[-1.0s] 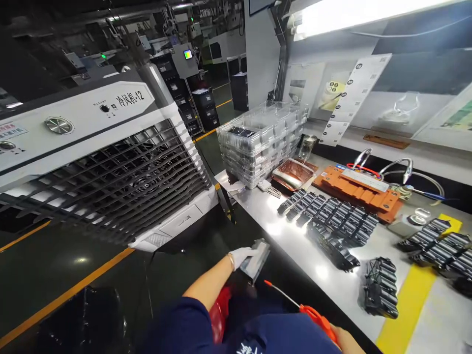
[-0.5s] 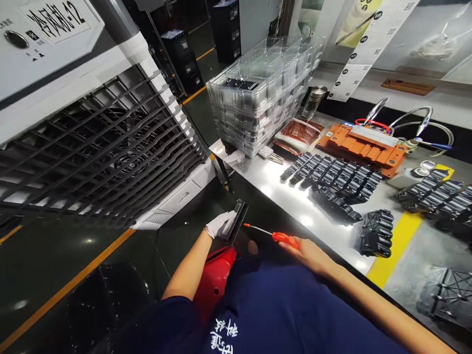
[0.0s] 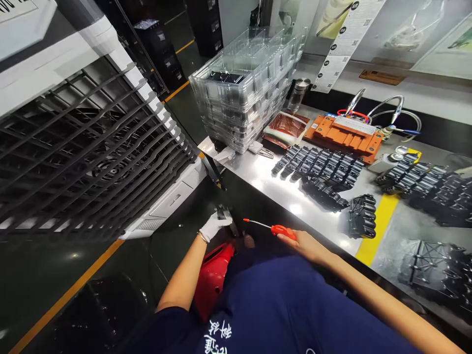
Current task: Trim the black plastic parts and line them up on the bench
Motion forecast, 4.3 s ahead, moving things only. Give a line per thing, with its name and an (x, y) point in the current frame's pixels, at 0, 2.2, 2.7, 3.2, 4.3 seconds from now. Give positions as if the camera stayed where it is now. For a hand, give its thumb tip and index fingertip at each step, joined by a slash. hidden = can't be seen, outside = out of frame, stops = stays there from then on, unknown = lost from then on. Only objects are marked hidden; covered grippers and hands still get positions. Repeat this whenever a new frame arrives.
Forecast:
red air blow gun: (282, 232) outside (412, 272) (325, 264) (278, 250)
black plastic part: (227, 220) (369, 209) (367, 216) stops
black plastic part: (324, 195) (324, 195) (302, 195) (252, 225) (235, 217)
left hand: (228, 211)/(230, 211) (427, 211)/(406, 202) (326, 197)/(314, 193) (256, 216)/(258, 220) (236, 206)/(236, 207)
right hand: (277, 235)/(279, 241) outside (408, 271)/(398, 276) (319, 261)/(317, 266) (273, 254)/(283, 262)

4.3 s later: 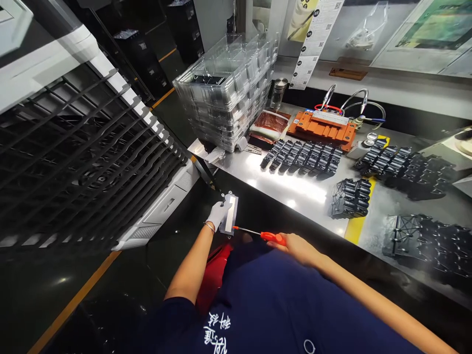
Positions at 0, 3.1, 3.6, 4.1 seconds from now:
black plastic part: (229, 213) (342, 196) stops
black plastic part: (333, 161) (251, 203) (239, 199) (229, 196)
left hand: (230, 202)/(230, 204) (262, 196)/(261, 201) unknown

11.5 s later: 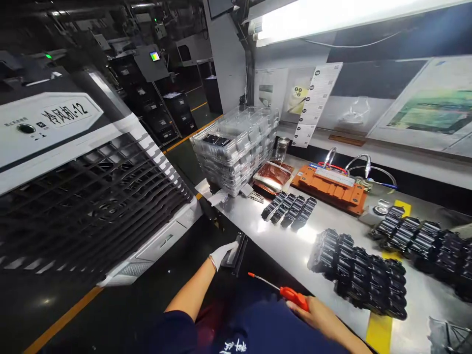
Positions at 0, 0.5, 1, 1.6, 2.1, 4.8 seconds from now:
red air blow gun: (292, 296) (267, 274) (258, 277) (248, 281) (259, 275) (366, 321)
black plastic part: (237, 253) (218, 248) (214, 245) (223, 245) (222, 254) (316, 237)
left hand: (241, 246)/(243, 250) (217, 253)/(218, 244) (215, 233)/(216, 234) (225, 238)/(223, 235) (225, 249)/(225, 243) (325, 236)/(319, 230)
right hand: (287, 298)/(297, 313) (257, 278)/(263, 287) unknown

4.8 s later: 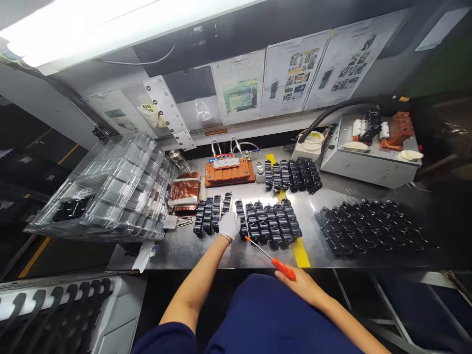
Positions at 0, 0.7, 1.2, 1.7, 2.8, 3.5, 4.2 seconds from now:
red air blow gun: (282, 268) (256, 275) (210, 320) (190, 320) (192, 318) (178, 350) (184, 319)
black plastic part: (226, 205) (219, 248) (158, 314) (142, 343) hidden (140, 335) outside
left hand: (240, 219)/(236, 216) (225, 257)/(218, 241) (163, 298)/(173, 300) (147, 318)/(152, 319) unknown
right hand: (274, 271)/(278, 278) (251, 278)/(262, 288) (202, 324)/(219, 321) (181, 336)/(201, 329) (181, 333)/(194, 325) outside (174, 333)/(196, 326)

